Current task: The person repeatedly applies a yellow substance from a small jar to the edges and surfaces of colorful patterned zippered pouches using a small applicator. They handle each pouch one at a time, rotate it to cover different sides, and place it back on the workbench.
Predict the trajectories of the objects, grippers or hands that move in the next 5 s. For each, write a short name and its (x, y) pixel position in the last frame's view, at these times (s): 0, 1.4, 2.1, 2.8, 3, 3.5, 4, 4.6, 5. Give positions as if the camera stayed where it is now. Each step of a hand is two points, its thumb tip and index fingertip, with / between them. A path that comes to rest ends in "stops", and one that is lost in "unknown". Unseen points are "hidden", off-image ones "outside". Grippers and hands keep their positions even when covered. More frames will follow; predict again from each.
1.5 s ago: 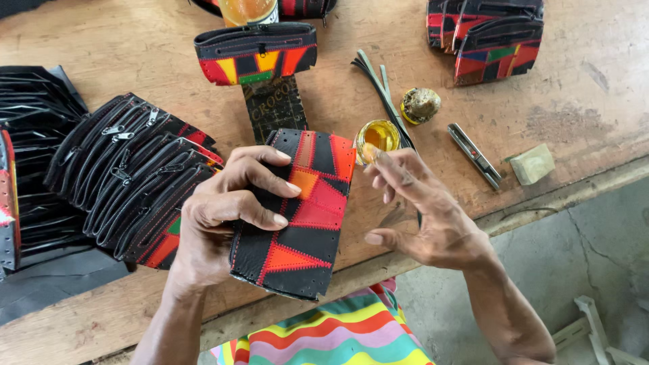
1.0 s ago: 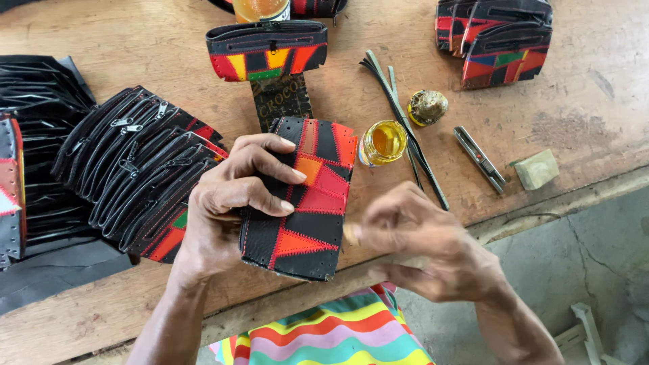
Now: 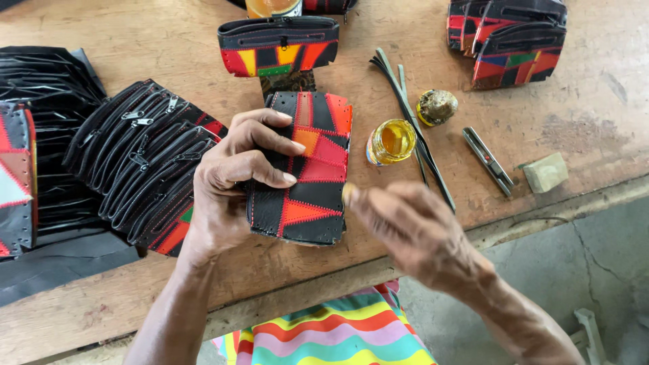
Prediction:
patchwork zippered pouch with red, green and brown panels: (302, 168) (209, 117) (279, 153) (281, 172) (290, 189) (270, 144) (289, 165) (303, 155) (307, 156)
left hand: (305, 218)/(287, 188) (207, 138)/(218, 116) (294, 182)/(274, 144) (302, 177)/(294, 160) (286, 190)/(297, 168) (271, 167)/(264, 140) (285, 186)/(284, 153) (295, 164)/(299, 147) (300, 167)/(308, 154)
right hand: (372, 227)/(351, 200) (396, 196)/(406, 164) (370, 210)/(379, 149) (372, 222)/(376, 153) (388, 240)/(370, 154) (407, 189)/(420, 133) (382, 190)/(388, 150) (494, 155)/(582, 116) (356, 228)/(367, 150)

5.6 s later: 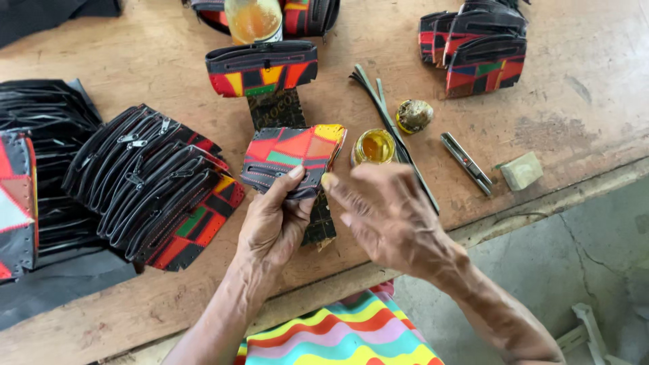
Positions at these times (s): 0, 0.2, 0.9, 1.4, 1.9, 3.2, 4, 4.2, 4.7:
patchwork zippered pouch with red, green and brown panels: (292, 161) (294, 162) (293, 160) (289, 161) (292, 166) (271, 156) (268, 149) (275, 148) (275, 144)
left hand: (295, 170)/(295, 160) (296, 172)/(296, 160) (297, 169)/(295, 163) (292, 174)/(289, 156) (293, 182)/(289, 159) (297, 187)/(288, 164) (300, 175)/(294, 163) (303, 176)/(296, 162) (305, 174)/(299, 161)
right hand: (345, 210)/(334, 166) (350, 203)/(335, 167) (347, 202)/(330, 173) (356, 189)/(354, 149) (368, 178)/(368, 138) (375, 195)/(360, 163) (369, 203)/(341, 186) (377, 196)/(352, 176) (369, 203)/(346, 187)

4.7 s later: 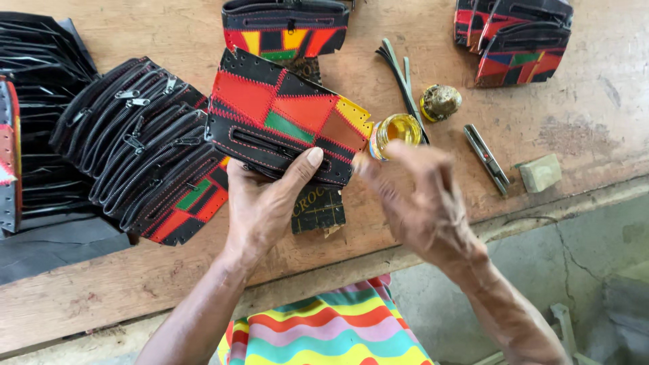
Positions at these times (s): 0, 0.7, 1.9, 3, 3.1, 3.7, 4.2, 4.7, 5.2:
patchwork zippered pouch with red, green and brown panels: (288, 119) (279, 109) (246, 189) (246, 155) (250, 157) (246, 162) (245, 159) (240, 156) (238, 154)
left hand: (317, 154)/(312, 140) (297, 144)/(285, 120) (244, 143)/(245, 166) (252, 119)/(249, 133) (252, 119)/(249, 133) (253, 126)/(252, 137) (250, 122)/(247, 133) (244, 118)/(244, 137) (238, 115)/(238, 135)
right hand: (379, 191)/(358, 172) (396, 179)/(393, 157) (351, 240)/(341, 209) (414, 191)/(421, 159) (426, 178)/(445, 157) (342, 237)/(334, 163) (337, 247)/(322, 185) (353, 218)/(333, 192) (348, 222)/(332, 200)

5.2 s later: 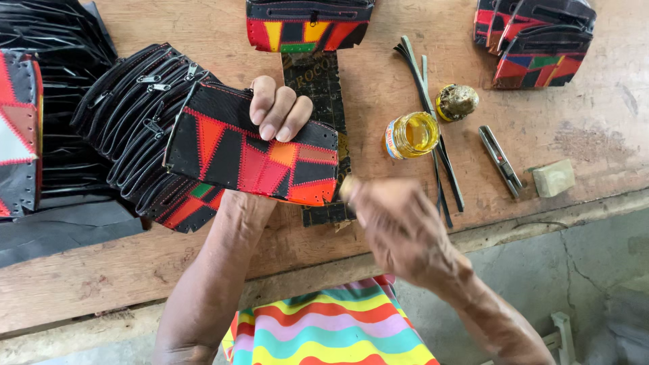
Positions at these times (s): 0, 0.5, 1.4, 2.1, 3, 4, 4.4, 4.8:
patchwork zippered pouch with red, green and brown panels: (253, 145) (253, 147) (251, 145) (307, 72) (314, 39) (309, 37) stops
patchwork zippered pouch with red, black and yellow panels: (196, 198) (196, 198) (196, 198) (196, 198) (196, 198) (196, 198) (196, 198) (194, 185)
left hand: (255, 105)/(254, 126) (246, 114)/(250, 128) (246, 103)/(251, 127) (286, 92)/(277, 73) (324, 29)/(321, 17) (271, 90)/(273, 80) (243, 183)/(243, 142) (227, 185)/(205, 148)
right hand: (357, 218)/(344, 195) (414, 178)/(420, 144) (344, 271)/(325, 216) (348, 228)/(338, 202) (335, 210)/(322, 176) (345, 201)/(339, 165) (331, 191)/(345, 128) (328, 191)/(349, 125)

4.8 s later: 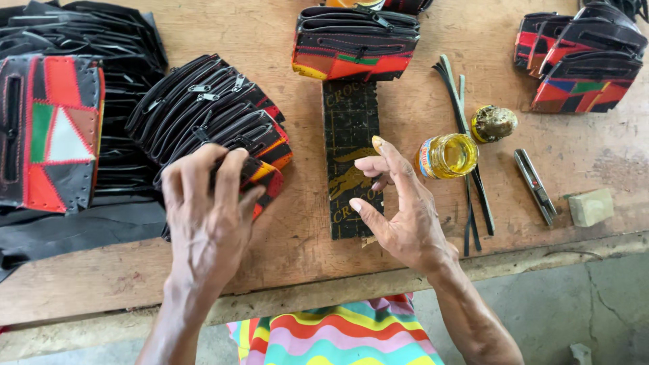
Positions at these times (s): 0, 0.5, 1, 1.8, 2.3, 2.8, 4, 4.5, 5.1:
patchwork zippered pouch with red, black and yellow panels: (235, 193) (249, 222) (326, 208) (370, 178) (354, 202) (376, 186) (385, 171) (378, 164) (376, 164)
left hand: (256, 190)/(240, 154) (262, 207)/(258, 199) (317, 185)/(320, 150) (368, 198)/(364, 134) (338, 189)/(329, 130) (346, 195)/(351, 141) (356, 180)/(370, 128) (352, 166)/(368, 120) (342, 163)/(365, 118)
right hand: (354, 203)/(380, 139) (357, 208)/(389, 143) (361, 211)/(409, 131) (437, 198)/(448, 155) (438, 197)/(440, 154) (447, 204)/(458, 170) (364, 258)/(376, 187) (381, 209)/(376, 185) (373, 205)/(370, 179)

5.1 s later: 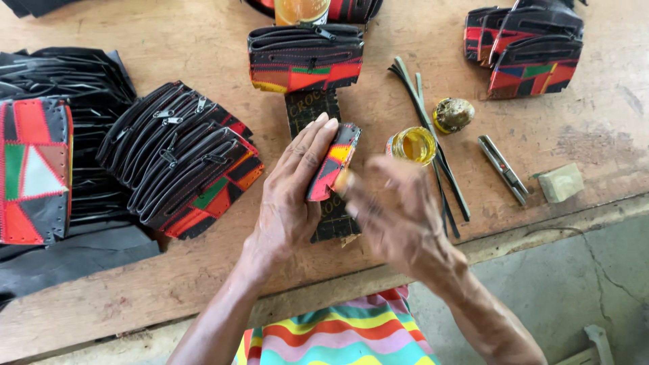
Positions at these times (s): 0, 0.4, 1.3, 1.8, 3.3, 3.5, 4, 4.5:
patchwork zippered pouch with red, black and yellow panels: (330, 163) (323, 166) (312, 172) (311, 168) (302, 162) (302, 183) (296, 205) (305, 207)
left hand: (317, 170)/(330, 123) (317, 174)/(326, 127) (323, 194)/(339, 148) (315, 185)/(339, 142) (305, 168)/(298, 141) (306, 180)/(309, 147) (332, 213)/(329, 191) (353, 221)/(343, 201)
right hand: (352, 207)/(341, 181) (345, 228)/(336, 202) (385, 181)/(376, 158) (371, 211)/(356, 181) (421, 192)/(427, 153) (404, 190)/(409, 155) (452, 180)/(485, 143) (390, 248)/(384, 182)

